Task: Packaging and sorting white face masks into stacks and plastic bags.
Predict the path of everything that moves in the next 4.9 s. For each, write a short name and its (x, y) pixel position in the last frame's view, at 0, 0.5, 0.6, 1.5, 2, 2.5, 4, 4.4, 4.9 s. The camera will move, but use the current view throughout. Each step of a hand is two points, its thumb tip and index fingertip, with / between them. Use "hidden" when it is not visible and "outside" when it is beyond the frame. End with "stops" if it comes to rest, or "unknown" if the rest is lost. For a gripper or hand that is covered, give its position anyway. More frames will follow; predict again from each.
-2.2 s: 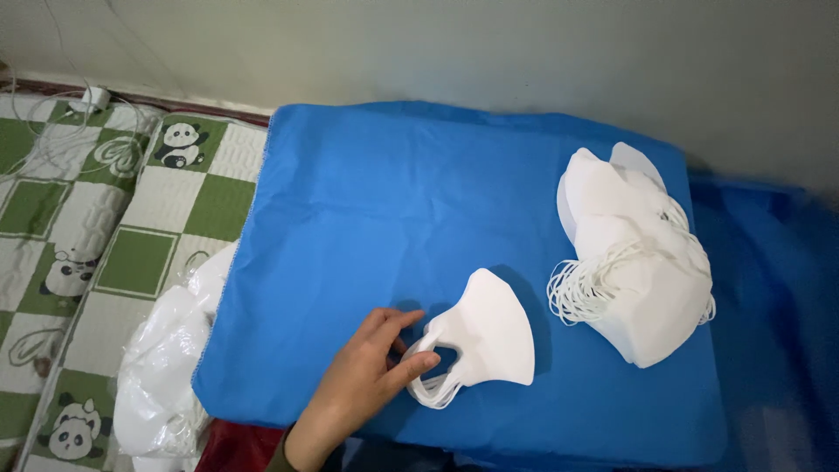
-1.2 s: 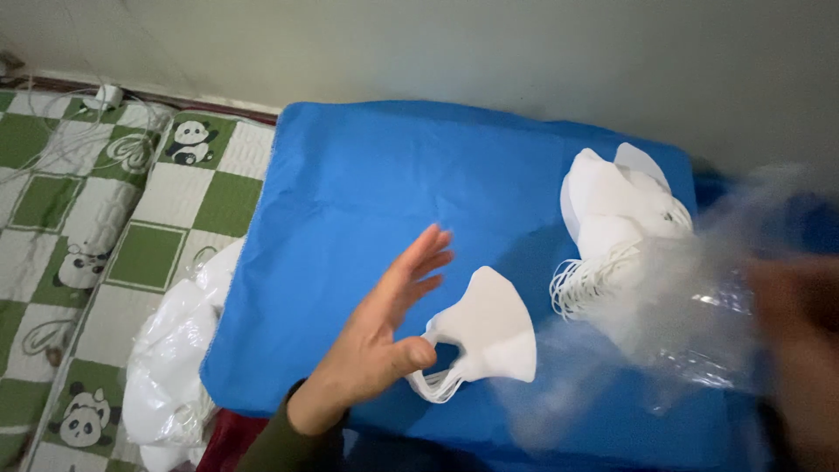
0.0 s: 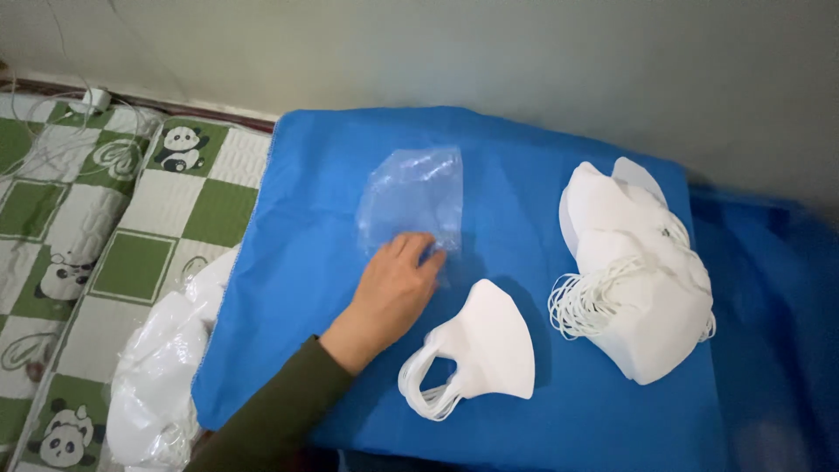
stack of white face masks: (485, 346) (485, 346) (485, 346) (485, 339) (447, 353) (446, 311) (432, 314) (430, 306) (428, 298)
clear plastic bag: (413, 210) (408, 207) (409, 207) (426, 222) (447, 237) (442, 233) (428, 242) (422, 242) (416, 240)
left hand: (435, 270)/(444, 254) (407, 245)/(420, 224) (402, 242)/(422, 225) (405, 246)/(406, 211) (418, 265)/(430, 231) (424, 258)/(432, 243) (424, 282)/(393, 222) (404, 283)/(386, 231) (400, 306)/(396, 236)

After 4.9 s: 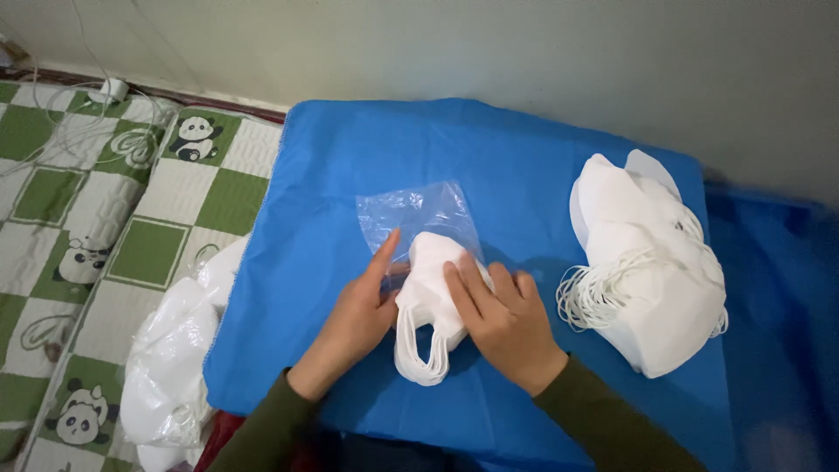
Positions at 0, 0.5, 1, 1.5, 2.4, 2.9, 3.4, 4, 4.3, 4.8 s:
stack of white face masks: (430, 291) (438, 275) (441, 268) (438, 268) (437, 256) (431, 257) (434, 257) (438, 259) stops
clear plastic bag: (419, 233) (422, 236) (426, 232) (418, 240) (428, 258) (426, 264) (426, 264) (430, 270) (432, 267) (439, 270)
left hand: (402, 300)/(399, 229) (398, 301)/(393, 278) (395, 309)/(383, 285) (408, 335)/(390, 282) (437, 366)/(381, 289) (426, 329)/(407, 269) (419, 321)/(414, 274) (403, 323)/(403, 282) (411, 335)/(404, 281) (395, 307)/(395, 285)
right hand: (472, 283)/(448, 258) (465, 283)/(422, 254) (466, 289)/(422, 252) (458, 292)/(422, 255) (449, 283)/(406, 239) (458, 307)/(442, 263) (462, 309)/(449, 268) (477, 331)/(465, 293) (456, 351)/(456, 315) (462, 358)/(457, 325)

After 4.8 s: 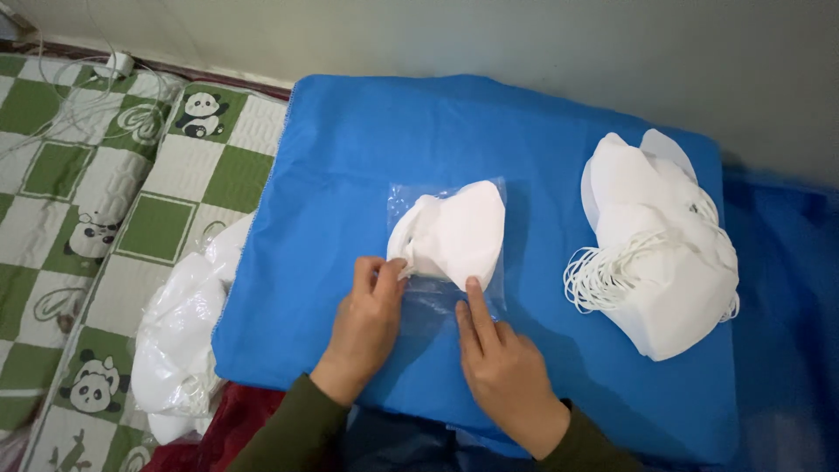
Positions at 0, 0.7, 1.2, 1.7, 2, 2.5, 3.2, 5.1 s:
stack of white face masks: (451, 237) (451, 243) (450, 243) (449, 244) (454, 242) (467, 271) (484, 299) (185, 293)
clear plastic bag: (447, 249) (447, 256) (448, 243) (446, 242) (451, 241) (462, 268) (478, 298) (182, 293)
left hand: (402, 286)/(402, 263) (406, 318)/(421, 294) (406, 287)/(398, 285) (408, 274)/(391, 276) (418, 275)/(403, 243) (432, 311)/(445, 281) (453, 350)/(459, 319) (202, 338)/(173, 320)
right hand: (468, 337)/(464, 305) (501, 342)/(482, 310) (504, 276)/(499, 289) (500, 267)/(496, 286) (505, 265)/(500, 281) (517, 294)/(540, 247) (504, 338)/(517, 298) unknown

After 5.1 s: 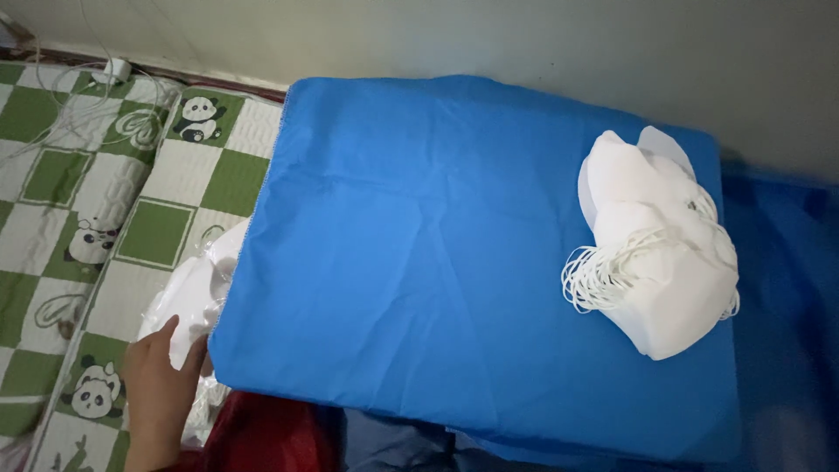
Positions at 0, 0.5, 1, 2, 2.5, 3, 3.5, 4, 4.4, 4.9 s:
white face mask: hidden hidden (672, 299) (675, 295) (686, 292) (669, 294) (678, 294) (682, 295) (479, 276) (459, 244)
left hand: (205, 345)/(176, 327) (220, 303)/(203, 275) (427, 337)/(433, 302) (432, 348)/(436, 315) (433, 348)/(438, 319) (433, 347)/(437, 318) (432, 347)/(437, 318) (424, 352)/(432, 308) (436, 313)/(436, 242) (402, 243)/(399, 229)

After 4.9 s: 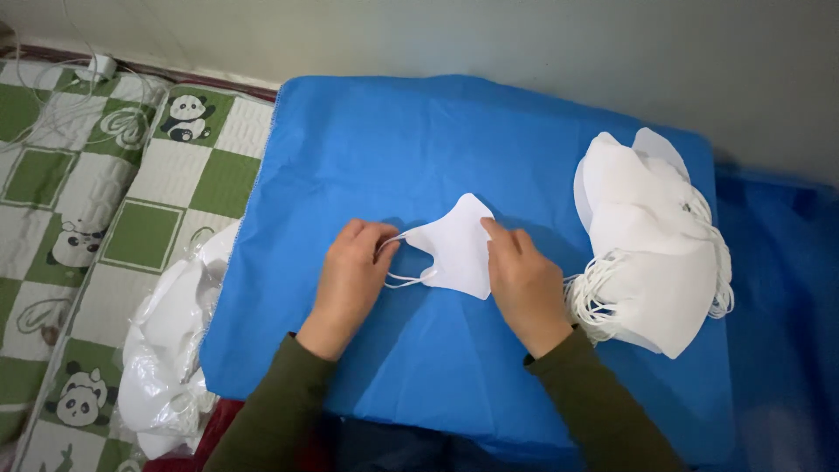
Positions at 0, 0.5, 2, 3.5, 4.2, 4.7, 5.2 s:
white face mask: (666, 299) (666, 299) (681, 298) (462, 249) (461, 248) (469, 246) (469, 246)
left hand: (397, 246)/(395, 232) (399, 248)/(400, 232) (459, 347)/(465, 327) (392, 257)/(392, 235) (391, 255)/(390, 240) (393, 264)/(385, 238) (395, 272)/(386, 241)
right hand: (495, 240)/(487, 217) (493, 250)/(483, 229) (689, 324)/(741, 311) (497, 256)/(496, 222) (493, 258)/(489, 234) unknown

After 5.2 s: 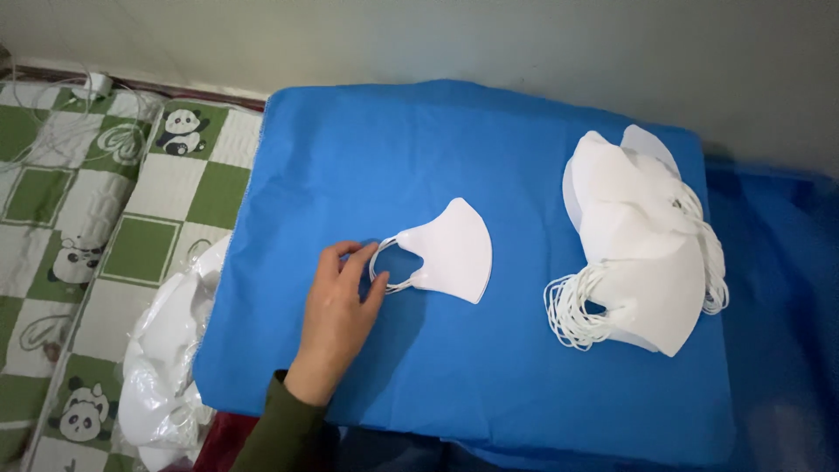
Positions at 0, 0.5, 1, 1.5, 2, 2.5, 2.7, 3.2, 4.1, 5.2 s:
white face mask: (655, 299) (655, 299) (669, 297) (605, 321) (459, 253) (446, 252) (446, 253) (447, 254) (458, 256) (458, 256)
white face mask: hidden hidden hidden hidden (654, 301) (654, 301) (654, 301) (654, 301) (654, 301) (681, 303)
left hand: (383, 279)/(374, 249) (438, 347)/(440, 309) (441, 345)/(443, 313) (476, 334)/(461, 253) (394, 253)/(395, 238) (386, 258)/(384, 235) (382, 258)/(382, 236) (381, 251)/(386, 237) (465, 360)/(472, 331) (467, 361)/(473, 339)
right hand: (801, 383)/(792, 377) (658, 314)/(698, 291) (678, 315)/(722, 311) (665, 334)/(669, 325) (509, 248)/(503, 221) (486, 249)/(473, 227) (484, 251)/(471, 230) (487, 255)/(477, 234) (670, 322)/(725, 303) (716, 324)/(740, 315)

